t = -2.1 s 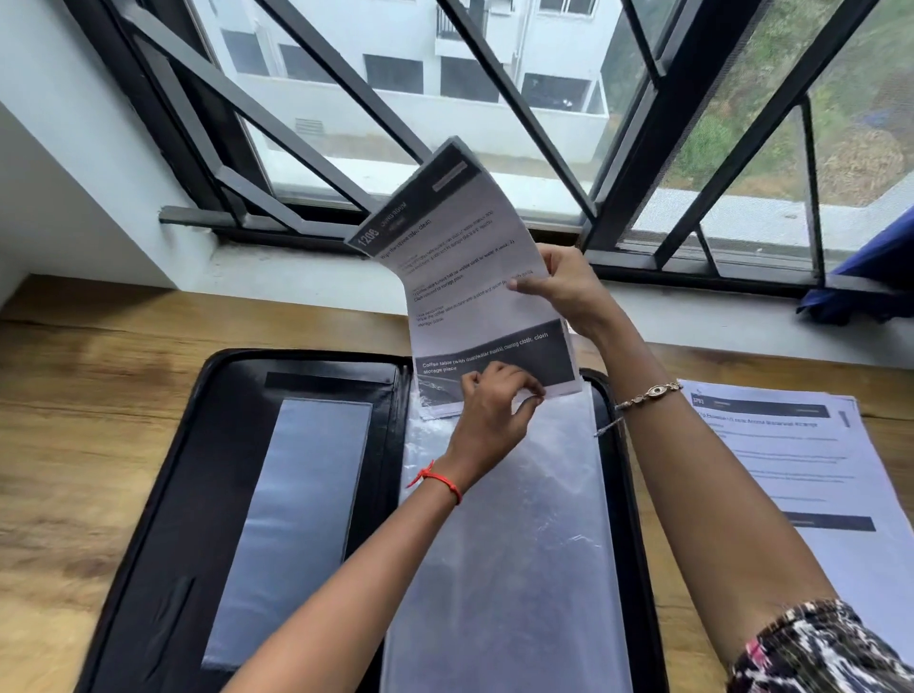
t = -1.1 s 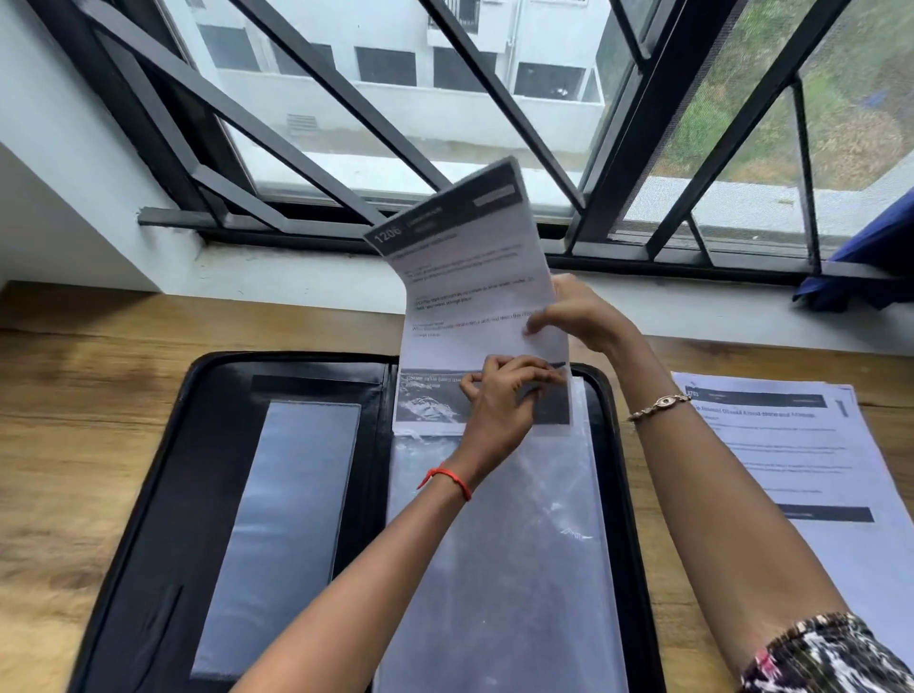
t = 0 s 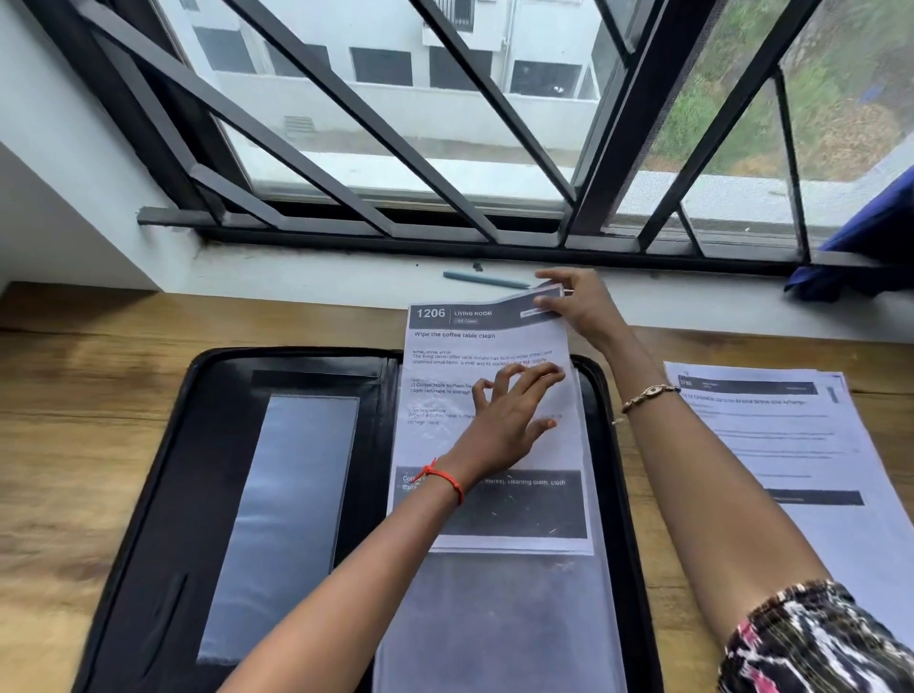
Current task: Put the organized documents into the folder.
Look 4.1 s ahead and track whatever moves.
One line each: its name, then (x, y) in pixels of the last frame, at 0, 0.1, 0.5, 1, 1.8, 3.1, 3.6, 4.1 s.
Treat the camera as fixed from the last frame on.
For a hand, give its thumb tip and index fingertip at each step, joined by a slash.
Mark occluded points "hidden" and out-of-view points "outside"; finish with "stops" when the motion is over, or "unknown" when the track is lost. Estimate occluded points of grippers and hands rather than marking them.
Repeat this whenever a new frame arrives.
printed document headed 1206: (488, 414) (489, 427) (491, 478) (488, 528) (496, 541) (239, 576) (272, 544) (279, 533)
clear plastic sleeve: (497, 522) (497, 522) (492, 520) (492, 520) (492, 520) (249, 549) (275, 527) (281, 519)
left hand: (550, 411)/(561, 369) (548, 410)/(559, 367) (526, 434)/(520, 384) (511, 438)/(493, 388) (520, 493)/(493, 417) unknown
right hand: (535, 303)/(534, 278) (536, 314)/(524, 297) (514, 345)/(506, 340) (514, 373)/(500, 382) (553, 412)/(554, 375) (293, 500)/(278, 483) (294, 529)/(376, 456) (260, 527)/(339, 464)

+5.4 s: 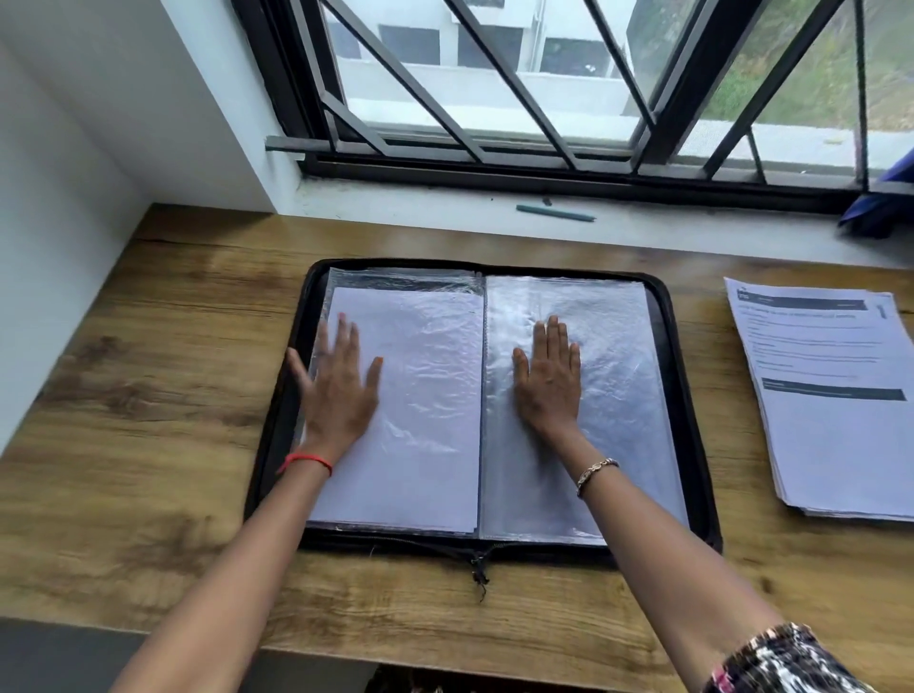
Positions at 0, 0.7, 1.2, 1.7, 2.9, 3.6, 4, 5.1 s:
essential oil instruction document: (834, 391) (834, 391) (834, 391) (841, 398) (636, 332) (680, 249) (685, 182) (535, 176)
left hand: (377, 353)/(348, 319) (391, 396)/(354, 365) (716, 340)/(713, 344) (761, 364)/(755, 376) (561, 295)/(569, 310) (518, 293)/(520, 293) (515, 292)/(521, 290) (536, 280)/(528, 277)
right hand: (521, 348)/(543, 320) (626, 377)/(653, 345) (844, 364)/(858, 348) (885, 383)/(884, 376) (685, 327)/(679, 301) (723, 272)/(733, 245) (728, 202)/(760, 177) (588, 159)/(581, 135)

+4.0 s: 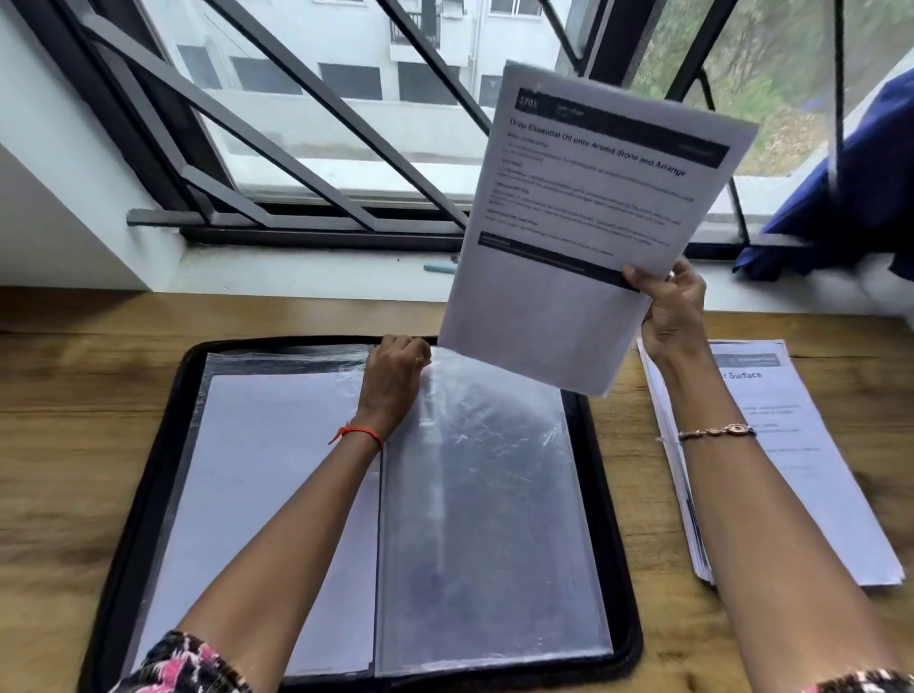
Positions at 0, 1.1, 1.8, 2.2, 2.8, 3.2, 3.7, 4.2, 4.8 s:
essential oil instruction document: (567, 257) (419, 248) (428, 251) (432, 255) (440, 253) (470, 341) (469, 356) (476, 411) (483, 478)
left hand: (417, 366)/(423, 365) (436, 354)/(429, 350) (515, 357)/(518, 353) (510, 352)/(514, 351) (510, 341)/(512, 339) (514, 350)/(517, 346) (510, 403)/(477, 356) (511, 401)/(473, 366) (517, 412)/(481, 358)
right hand: (610, 277)/(636, 252) (474, 230)/(464, 207) (473, 237)/(467, 221) (475, 243)/(473, 230) (482, 246)/(478, 232) (524, 333)/(506, 317) (515, 283)/(508, 270) (513, 328)/(516, 307) (524, 340)/(507, 347)

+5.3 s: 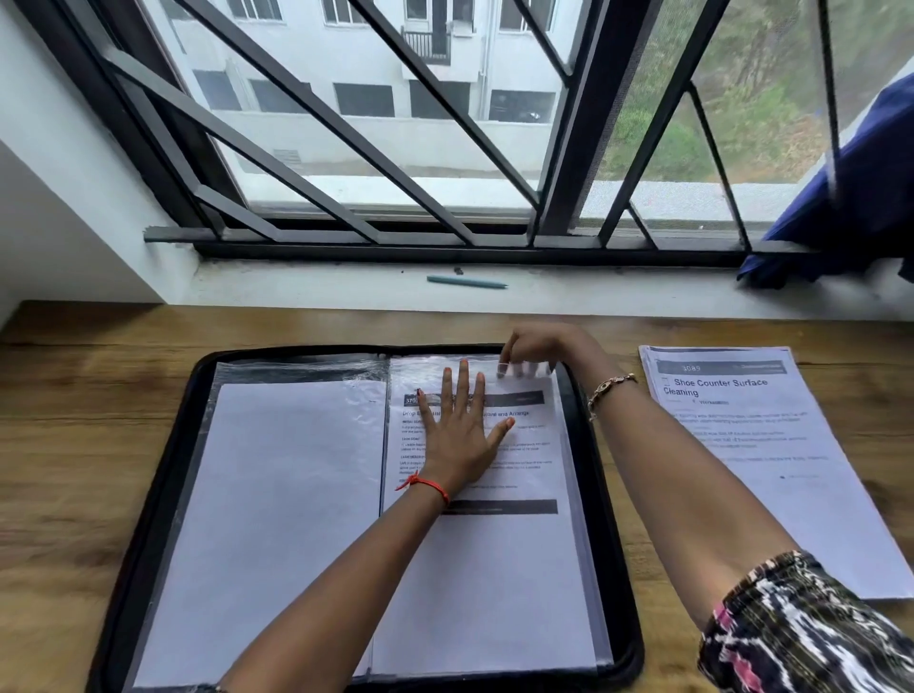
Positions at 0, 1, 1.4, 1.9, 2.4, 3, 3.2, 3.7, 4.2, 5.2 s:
essential oil instruction document: (486, 512) (478, 507) (440, 522) (270, 522) (302, 506) (269, 514) stops
Shoe Counter Surface Cleaning document: (764, 460) (764, 460) (764, 460) (764, 460) (764, 460) (764, 460) (749, 470) (750, 469) (729, 442) (554, 318)
clear plastic sleeve: (486, 503) (477, 494) (440, 505) (272, 509) (302, 495) (269, 503) stops
left hand: (515, 419)/(479, 365) (512, 548)/(474, 466) (396, 452)/(406, 421) (212, 480)/(221, 448) (260, 453)/(250, 417) (634, 426)/(632, 419) (673, 417)/(670, 422) (691, 411)/(676, 405) (653, 397)/(649, 371) (422, 371)/(420, 365)
right hand: (512, 360)/(500, 374) (542, 511)/(533, 486) (437, 463)/(420, 435) (262, 464)/(276, 452) (371, 485)/(368, 437) (766, 429)/(747, 422) (813, 429)/(796, 422) (804, 422)/(808, 404) (792, 389)/(804, 380) (598, 332)/(593, 303)

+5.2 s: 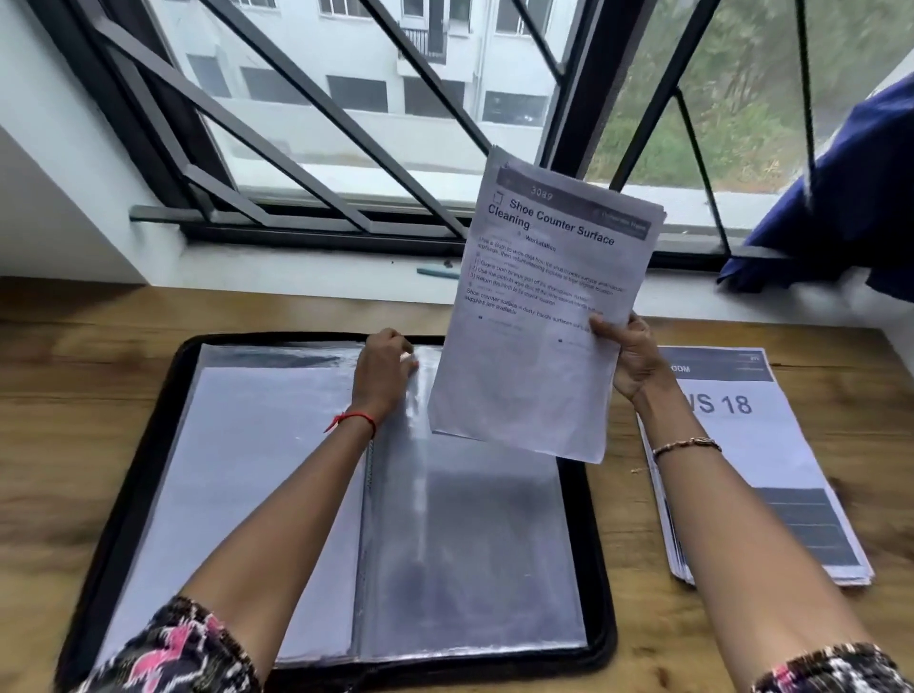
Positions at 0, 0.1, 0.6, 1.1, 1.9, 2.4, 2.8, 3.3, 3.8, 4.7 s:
Shoe Counter Surface Cleaning document: (540, 312) (528, 310) (517, 311) (489, 212) (408, 234) (424, 275) (408, 259) (423, 274) (408, 261) (433, 276)
left hand: (408, 361)/(407, 355) (406, 357)/(406, 346) (402, 341)/(406, 344) (404, 354)/(405, 353) (398, 354)/(402, 350) (401, 347)/(404, 344) (456, 357)/(450, 343) (498, 353)/(507, 344) (496, 360)/(517, 356) (500, 346)/(506, 348)
right hand: (582, 325)/(578, 298) (568, 323)/(566, 296) (560, 323)/(560, 300) (541, 213)/(551, 198) (456, 214)/(445, 213) (457, 270)/(446, 254) (445, 260)/(434, 242) (466, 281)/(461, 268) (446, 263)/(438, 248) (467, 288)/(469, 275)

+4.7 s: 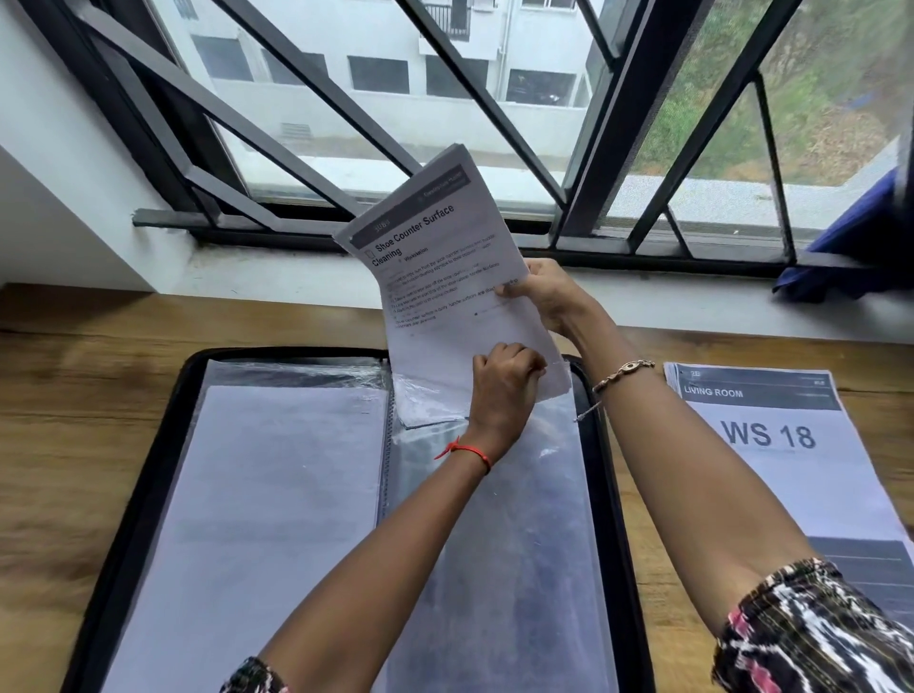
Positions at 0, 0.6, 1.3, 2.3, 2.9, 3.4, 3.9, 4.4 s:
Shoe Counter Surface Cleaning document: (457, 293) (483, 374) (485, 434) (492, 531) (490, 526) (313, 537) (279, 520) (277, 488)
clear plastic sleeve: (494, 529) (492, 524) (490, 519) (491, 498) (492, 490) (321, 503) (283, 504) (278, 477)
left hand: (530, 369)/(537, 372) (505, 374)/(507, 353) (485, 371)/(491, 371) (469, 414)/(460, 398) (449, 470)/(433, 435) (188, 452)/(275, 414) (183, 489)/(198, 464) (369, 437)/(362, 396)
right hand: (494, 302)/(496, 288) (537, 321)/(537, 321) (534, 327)/(515, 309) (518, 353)/(528, 332) (529, 486)/(523, 467) (236, 455)/(244, 453) (359, 504)/(346, 443) (478, 443)/(488, 400)

